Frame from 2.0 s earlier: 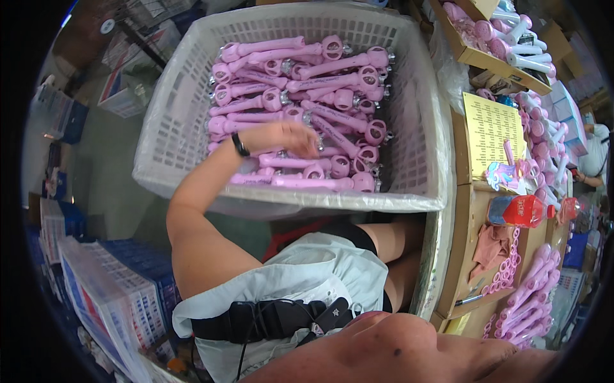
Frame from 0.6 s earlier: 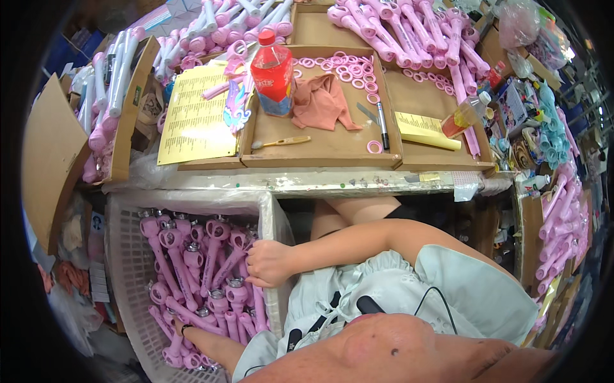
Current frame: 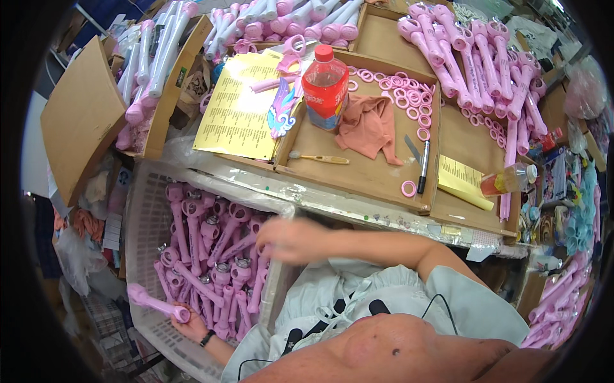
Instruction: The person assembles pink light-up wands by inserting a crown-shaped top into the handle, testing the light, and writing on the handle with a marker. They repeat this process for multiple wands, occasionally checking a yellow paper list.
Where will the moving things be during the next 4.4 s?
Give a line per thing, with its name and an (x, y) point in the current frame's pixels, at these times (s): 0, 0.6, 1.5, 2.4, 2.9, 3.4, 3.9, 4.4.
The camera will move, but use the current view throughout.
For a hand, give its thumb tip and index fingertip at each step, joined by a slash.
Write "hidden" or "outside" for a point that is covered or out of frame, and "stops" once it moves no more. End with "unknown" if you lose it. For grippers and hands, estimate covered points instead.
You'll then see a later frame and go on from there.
pink wand with silver crown: (156, 304) (353, 151) (369, 159) (409, 180) (393, 156) (299, 220) (296, 214) (297, 210)
salmon cloth: (367, 126) (408, 129) (395, 150) (400, 153) (384, 212) (376, 255) (373, 244) (374, 230)
left hand: (171, 314)/(169, 303) (356, 247)/(344, 222) (374, 241)/(363, 219) (385, 237)/(396, 232) (341, 206)/(343, 193) (241, 225)/(270, 187) (243, 220)/(275, 185) (256, 202)/(294, 182)
right hand: (272, 255)/(265, 247) (439, 111)/(430, 111) (408, 134)/(409, 131) (420, 141)/(412, 138) (385, 218)/(392, 191) (375, 263)/(357, 246) (366, 262)/(364, 235) (378, 237)/(374, 223)

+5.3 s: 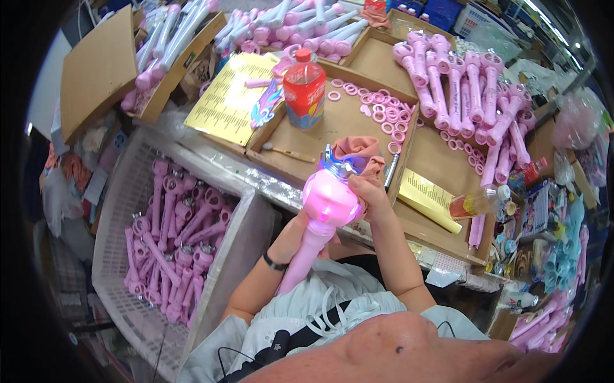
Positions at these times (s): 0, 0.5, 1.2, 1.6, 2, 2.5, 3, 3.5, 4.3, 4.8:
pink wand with silver crown: (318, 233) (315, 230) (323, 225) (318, 229) (315, 234) (324, 237) (305, 237) (300, 229) (310, 235) (311, 235)
salmon cloth: (361, 156) (368, 169) (361, 218) (357, 225) (368, 209) (382, 173) (398, 128) (352, 148) stops
silver and black marker: (391, 171) (391, 171) (391, 171) (391, 171) (391, 171) (391, 171) (391, 171) (391, 171) (391, 171) (424, 134)
black marker cap: (382, 194) (382, 194) (382, 194) (382, 194) (382, 194) (382, 194) (382, 194) (382, 194) (382, 194) (410, 153)
left hand: (303, 208)/(336, 214) (328, 235)/(328, 213) (327, 226)/(318, 205) (324, 247)/(323, 211) (322, 254)/(324, 215) (331, 255)/(331, 227) (312, 255)/(316, 228) (284, 207)/(315, 220) (298, 213)/(323, 225) (299, 213)/(327, 228)
right hand: (344, 176)/(340, 168) (371, 184)/(350, 175) (377, 174)/(364, 168) (369, 200)/(356, 193) (376, 184)/(360, 187) (363, 180)/(363, 180) (362, 138)/(369, 130) (466, 244)/(453, 250) (383, 166)/(391, 156) (421, 125)/(417, 128)

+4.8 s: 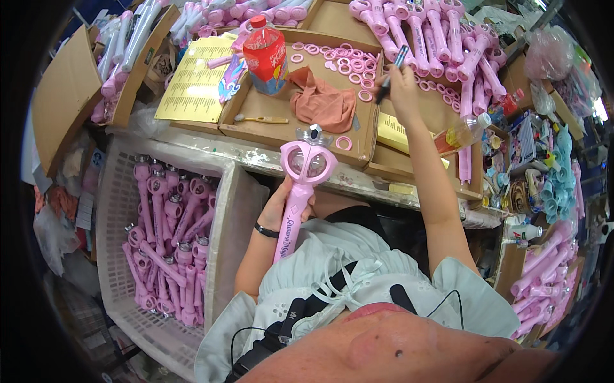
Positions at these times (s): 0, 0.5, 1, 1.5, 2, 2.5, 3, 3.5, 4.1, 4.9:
pink wand with silver crown: (299, 195) (298, 196) (299, 196) (299, 196) (299, 196) (299, 196) (299, 195) (300, 195) (302, 191) (275, 122)
silver and black marker: (391, 73) (411, 80) (410, 89) (402, 89) (400, 88) (398, 95) (405, 95) (402, 91) (404, 93) (387, 186)
black marker cap: (381, 94) (394, 104) (404, 111) (401, 118) (398, 115) (394, 113) (405, 115) (401, 111) (403, 113) (355, 192)
left hand: (283, 175)/(313, 185) (281, 175)/(312, 185) (284, 177)/(309, 179) (282, 177)/(310, 181) (283, 177)/(310, 180) (282, 177)/(310, 181) (281, 177)/(313, 185) (279, 178)/(313, 185) (299, 187)/(306, 174) (355, 205)/(342, 196)
right hand: (388, 68)/(384, 72) (405, 84)/(401, 88) (405, 86)/(400, 88) (398, 88)/(392, 88) (401, 88)/(393, 91) (399, 89)/(391, 90) (406, 88)/(396, 90) (400, 88)/(394, 86) (407, 87)/(396, 88) (364, 196)/(359, 196)

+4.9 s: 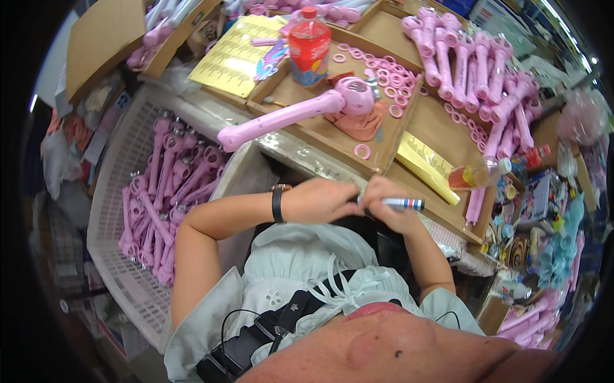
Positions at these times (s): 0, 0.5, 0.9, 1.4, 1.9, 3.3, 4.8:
pink wand with silver crown: (302, 112) (302, 112) (323, 106) (316, 166) (320, 178) stops
silver and black marker: (391, 203) (523, 217) (442, 210) (418, 173) (388, 168) (383, 164) (385, 163)
black marker cap: (359, 200) (336, 183) (319, 170) (299, 155) (301, 172) stops
left hand: (356, 214)/(346, 202) (268, 226)/(253, 211) (328, 112)/(324, 91) (311, 167)/(319, 163) (313, 184)/(321, 178) (316, 185)/(310, 177) (315, 186)/(310, 178)
right hand: (367, 207)/(362, 205) (545, 234)/(525, 237) (451, 206)/(426, 193) (402, 155)/(408, 147) (366, 145)/(387, 141) (361, 140)/(383, 134) (364, 140)/(384, 135)

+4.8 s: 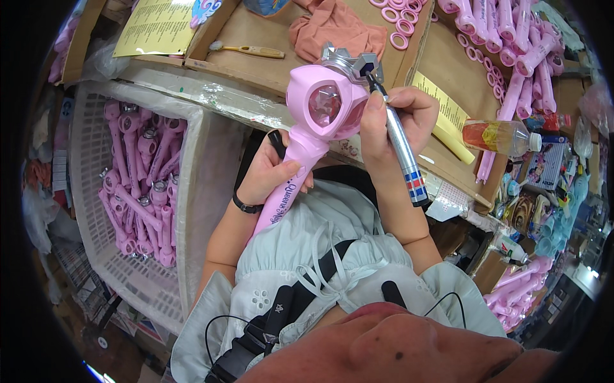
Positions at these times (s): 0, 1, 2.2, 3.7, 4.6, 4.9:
pink wand with silver crown: (303, 153) (263, 60) (273, 72) (335, 93) (381, 125) (392, 117)
silver and black marker: (398, 140) (384, 283) (396, 300) hidden hidden hidden
black marker cap: (277, 143) (302, 26) (338, 249) hidden hidden hidden
left hand: (298, 162)/(289, 145) (301, 54)/(287, 30) (342, 259)/(325, 245) (306, 192)/(301, 154) (308, 230)/(353, 188) (334, 223)/(346, 173)
right hand: (365, 101)/(397, 95) (351, 235)/(370, 226) (383, 240)/(362, 248) (348, 142)/(344, 123) (351, 156)/(367, 109) (396, 124)/(377, 110)

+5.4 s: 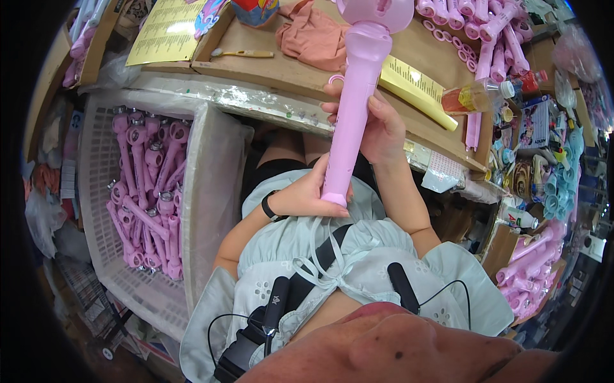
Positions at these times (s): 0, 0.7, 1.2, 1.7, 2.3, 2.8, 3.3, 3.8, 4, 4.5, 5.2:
pink wand with silver crown: (360, 81) (364, 80) (332, 152) (326, 147) (328, 153) (327, 142) (333, 143) (325, 135) (317, 147) (321, 148) (244, 106)
left hand: (345, 217)/(350, 158) (338, 182)/(340, 147) (321, 146)/(327, 126) (322, 147)/(323, 127) (328, 155)/(337, 131) (323, 146)/(329, 126) (324, 150)/(339, 137) (290, 161)/(324, 112) (273, 155)/(271, 74) (327, 168)/(310, 100) (251, 113)/(255, 87)
right hand: (376, 96)/(343, 72) (362, 109)/(344, 85) (356, 186)/(330, 174) (349, 159)/(337, 156) (353, 151)/(328, 170) (337, 154)/(331, 152) (345, 157)/(336, 162) (337, 144)/(326, 153) (340, 172)/(316, 158) (295, 164)/(291, 134) (282, 196)/(279, 174)

